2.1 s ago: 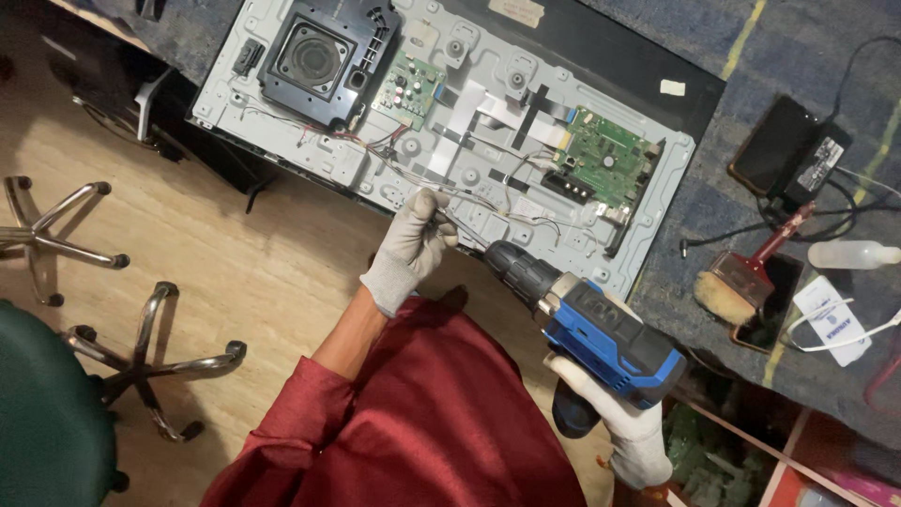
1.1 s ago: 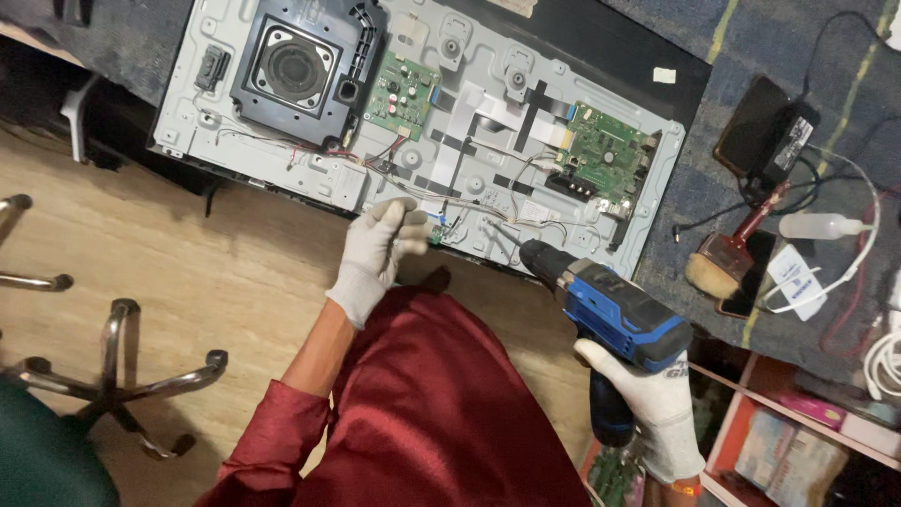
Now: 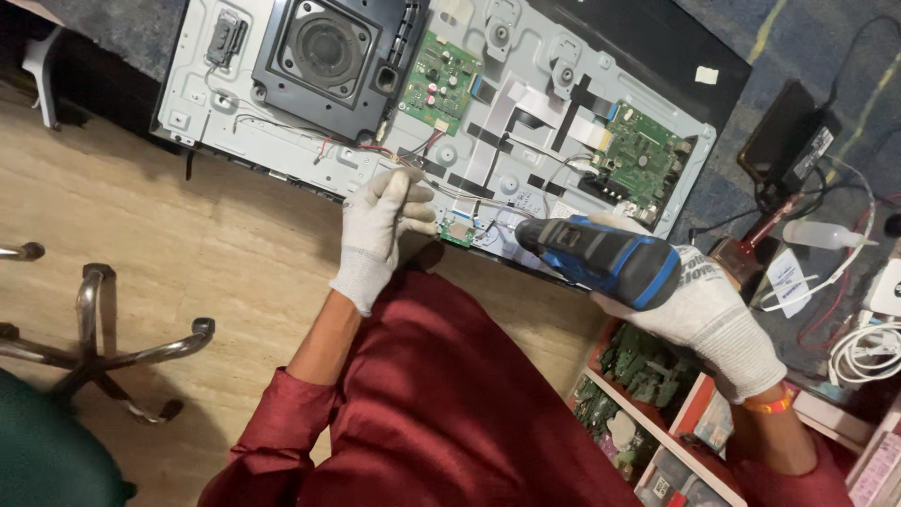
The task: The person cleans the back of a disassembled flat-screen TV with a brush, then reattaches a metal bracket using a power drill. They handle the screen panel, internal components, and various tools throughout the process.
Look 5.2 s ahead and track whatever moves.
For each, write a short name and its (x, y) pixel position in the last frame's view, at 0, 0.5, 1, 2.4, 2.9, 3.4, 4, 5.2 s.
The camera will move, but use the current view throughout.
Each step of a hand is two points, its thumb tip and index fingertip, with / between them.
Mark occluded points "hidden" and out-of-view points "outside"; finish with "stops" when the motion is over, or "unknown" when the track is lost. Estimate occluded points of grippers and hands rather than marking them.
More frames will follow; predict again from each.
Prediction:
blue and black cordless drill: (598, 259) (591, 261) (710, 346) (657, 322) (659, 327) (657, 313) (646, 306) (634, 278)
small metal screws: hidden (432, 203) hidden hidden hidden (470, 210) hidden hidden
left hand: (400, 174)/(418, 173) (410, 153)/(449, 165) (470, 168)/(486, 164) (454, 172)/(469, 170) (463, 184)/(474, 185) (451, 167)/(493, 181) (427, 170)/(439, 174) (469, 189)/(475, 173)
right hand: (592, 296)/(596, 221) (584, 303)/(596, 227) (657, 377)/(693, 328) (619, 356)/(636, 313) (619, 356)/(635, 315) (618, 344)/(630, 301) (616, 344)/(638, 300) (623, 324)/(639, 244)

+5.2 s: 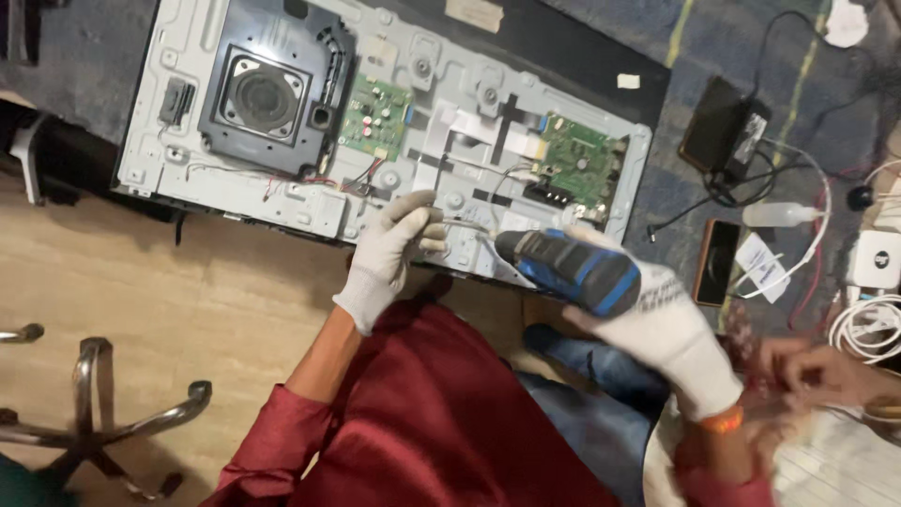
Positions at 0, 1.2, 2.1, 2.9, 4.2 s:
blue and black cordless drill: (573, 269) (564, 317) (572, 326) (551, 321) (650, 374)
left hand: (418, 210)/(426, 196) (445, 142)/(448, 155) (433, 169)/(440, 178) (436, 181)/(447, 188) (437, 190)/(450, 188)
right hand: (570, 316)/(573, 236) (539, 357)/(578, 302) (547, 359)/(581, 304) (521, 350)/(547, 314) (621, 398)/(636, 377)

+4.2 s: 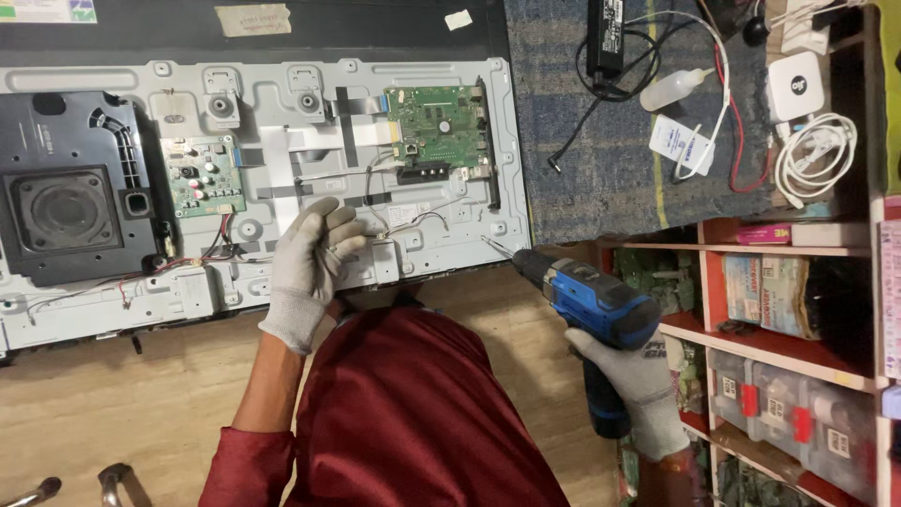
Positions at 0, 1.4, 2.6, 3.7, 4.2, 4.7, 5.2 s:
blue and black cordless drill: (594, 300) (591, 256) (542, 284) (630, 295) (622, 275) (618, 224) (624, 240)
left hand: (309, 212)/(331, 201) (339, 208)/(372, 199) (344, 208)/(365, 194) (366, 212)/(390, 212) (370, 213)/(394, 215) (383, 222)/(403, 220) (362, 196)/(404, 189)
right hand: (573, 336)/(584, 308) (570, 301)/(581, 229) (516, 324)/(522, 283) (604, 331)/(621, 293) (606, 315)/(614, 275) (612, 266)/(598, 219) (619, 281)/(621, 211)

